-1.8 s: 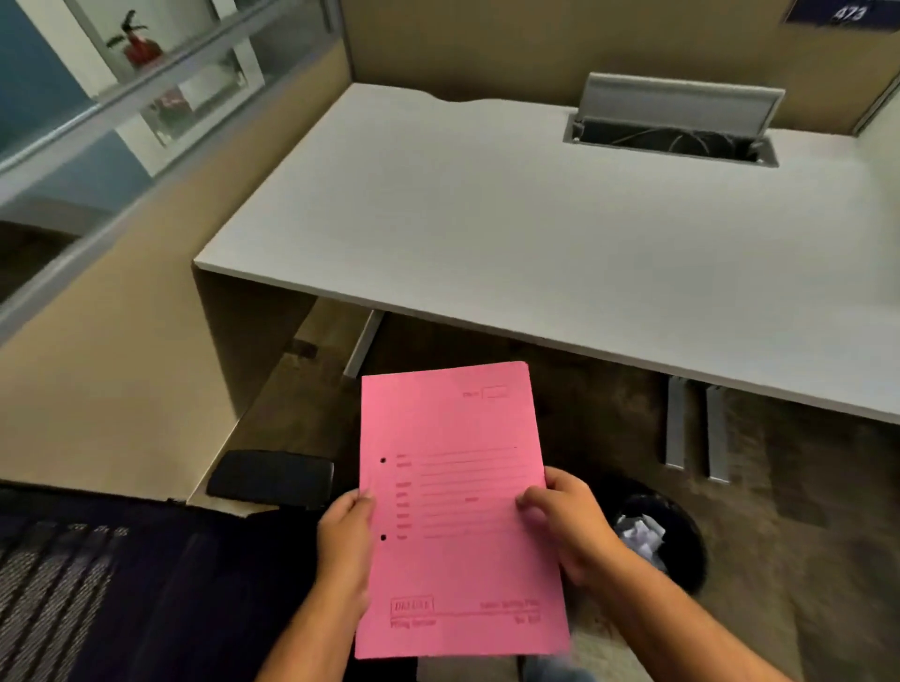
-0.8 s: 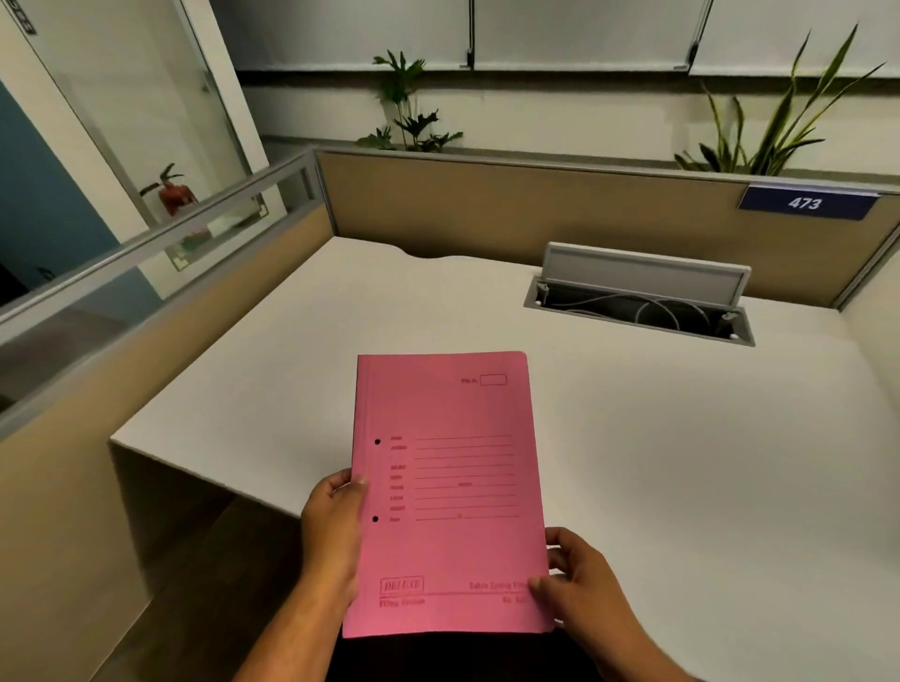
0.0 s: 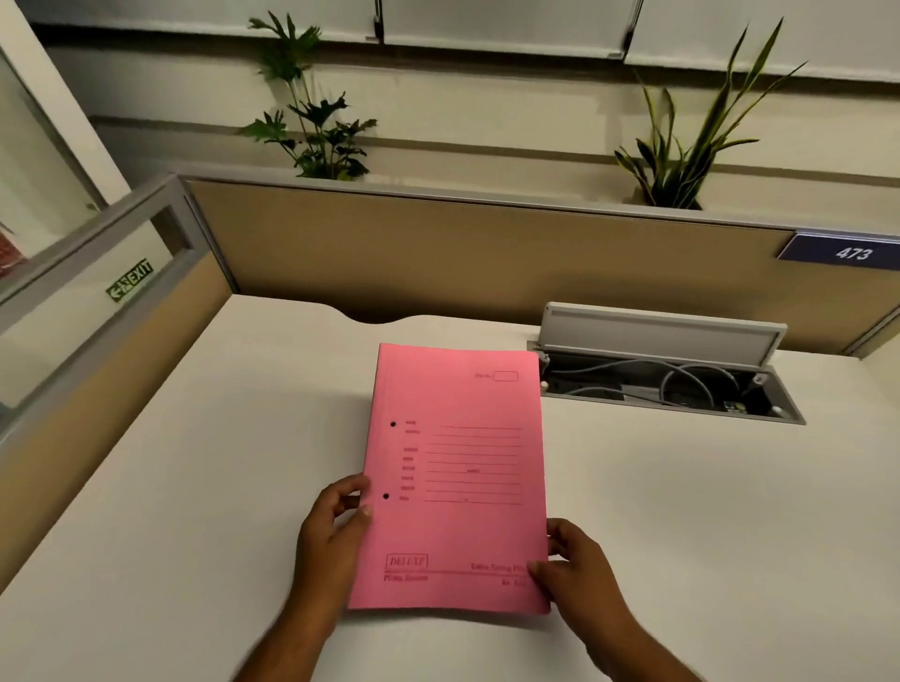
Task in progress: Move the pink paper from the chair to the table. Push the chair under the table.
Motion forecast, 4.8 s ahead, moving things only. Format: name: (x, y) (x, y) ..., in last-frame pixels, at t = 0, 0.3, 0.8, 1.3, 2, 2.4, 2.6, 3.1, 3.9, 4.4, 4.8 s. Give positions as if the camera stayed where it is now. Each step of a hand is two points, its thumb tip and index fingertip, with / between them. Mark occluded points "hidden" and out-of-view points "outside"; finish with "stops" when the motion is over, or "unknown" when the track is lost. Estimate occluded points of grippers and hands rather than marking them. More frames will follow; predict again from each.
pink paper folder: (456, 472) (458, 435) (453, 406) (460, 390) (466, 376) (465, 374) (477, 367) stops
left hand: (363, 507)/(368, 481) (378, 463)/(385, 435) (386, 431)/(392, 404) (415, 423)/(406, 394) (432, 407)/(413, 370) (434, 403)/(412, 366) (442, 407)/(423, 370) (466, 477)/(437, 426) outside outside outside
right hand: (547, 572)/(531, 543) (531, 519)/(520, 491) (514, 457)/(514, 427) (500, 440)/(516, 415) (492, 424)/(514, 401) (487, 431)/(517, 397) (488, 438)/(519, 401) (511, 477)/(542, 427) outside/(646, 678) outside outside

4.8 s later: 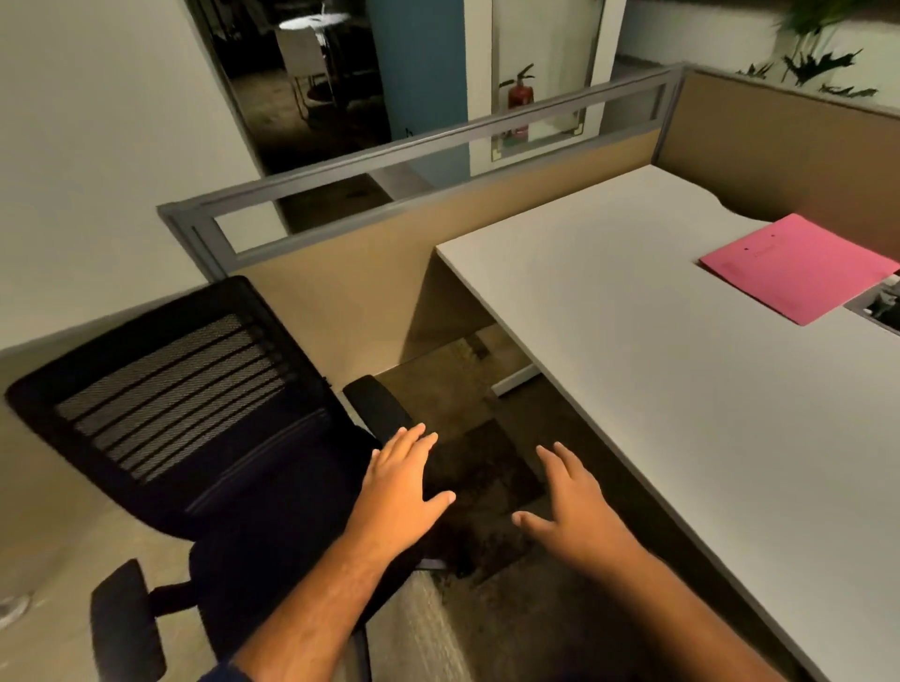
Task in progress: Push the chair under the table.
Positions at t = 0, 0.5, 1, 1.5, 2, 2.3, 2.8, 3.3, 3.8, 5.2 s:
black mesh office chair: (253, 478) (253, 478) (253, 478) (253, 478) (253, 478) (253, 478) (259, 466) (275, 470) (293, 485) (389, 528)
left hand: (453, 485)/(433, 426) (192, 604)/(180, 530) (55, 600)/(40, 531) (7, 466)/(13, 408) (9, 336)/(59, 318) (67, 305)/(112, 301) (151, 314)/(177, 327) (162, 327)/(192, 336) (169, 347)/(206, 352) (215, 474)/(255, 453)
right hand: (512, 510)/(542, 439) (275, 610)/(326, 513) (168, 601)/(222, 509) (113, 500)/(166, 424) (46, 417)/(121, 358) (40, 375)/(135, 350) (6, 357)/(122, 357) (34, 366)/(137, 357) (41, 403)/(148, 376) (155, 577)/(223, 518)

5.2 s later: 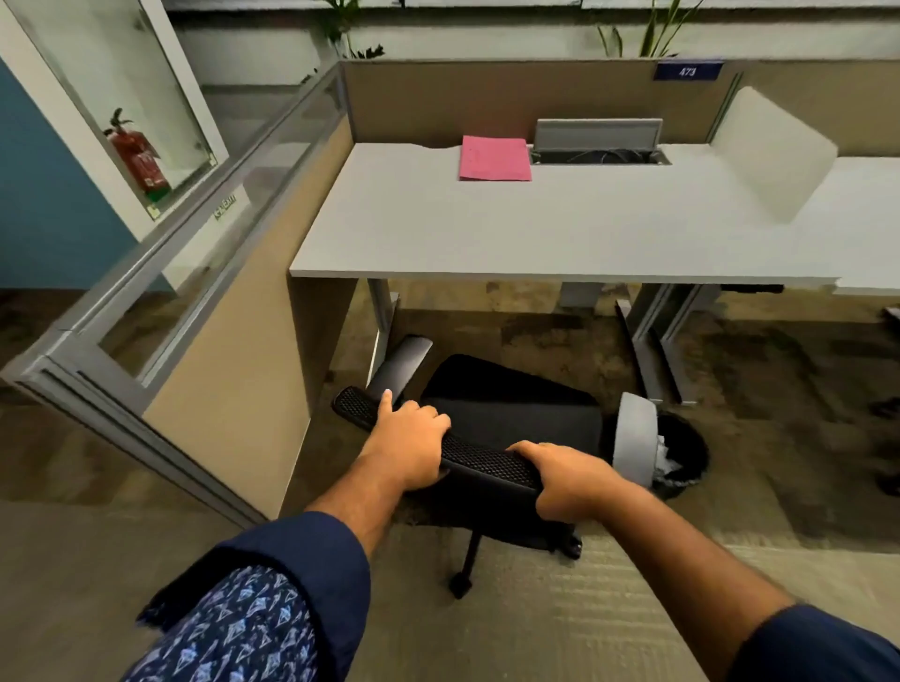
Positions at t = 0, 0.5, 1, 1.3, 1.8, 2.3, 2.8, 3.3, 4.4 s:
black mesh office chair: (485, 457) (502, 440) (510, 410) (513, 393) (522, 369) (527, 359) (533, 353) (536, 340) (538, 332)
left hand: (442, 465)/(443, 428) (470, 445)/(485, 407) (488, 392)/(499, 367) (500, 361)/(510, 338) (505, 327)/(510, 310) (504, 298)/(510, 281) (521, 286)/(528, 269) (524, 273)/(533, 260) (541, 267)/(533, 251)
right hand: (537, 506)/(503, 455) (590, 459)/(570, 429) (614, 406)/(590, 381) (614, 371)/(595, 352) (606, 336)/(589, 319) (602, 303)/(586, 289) (618, 284)/(599, 271) (622, 270)/(607, 260) (604, 262)/(599, 251)

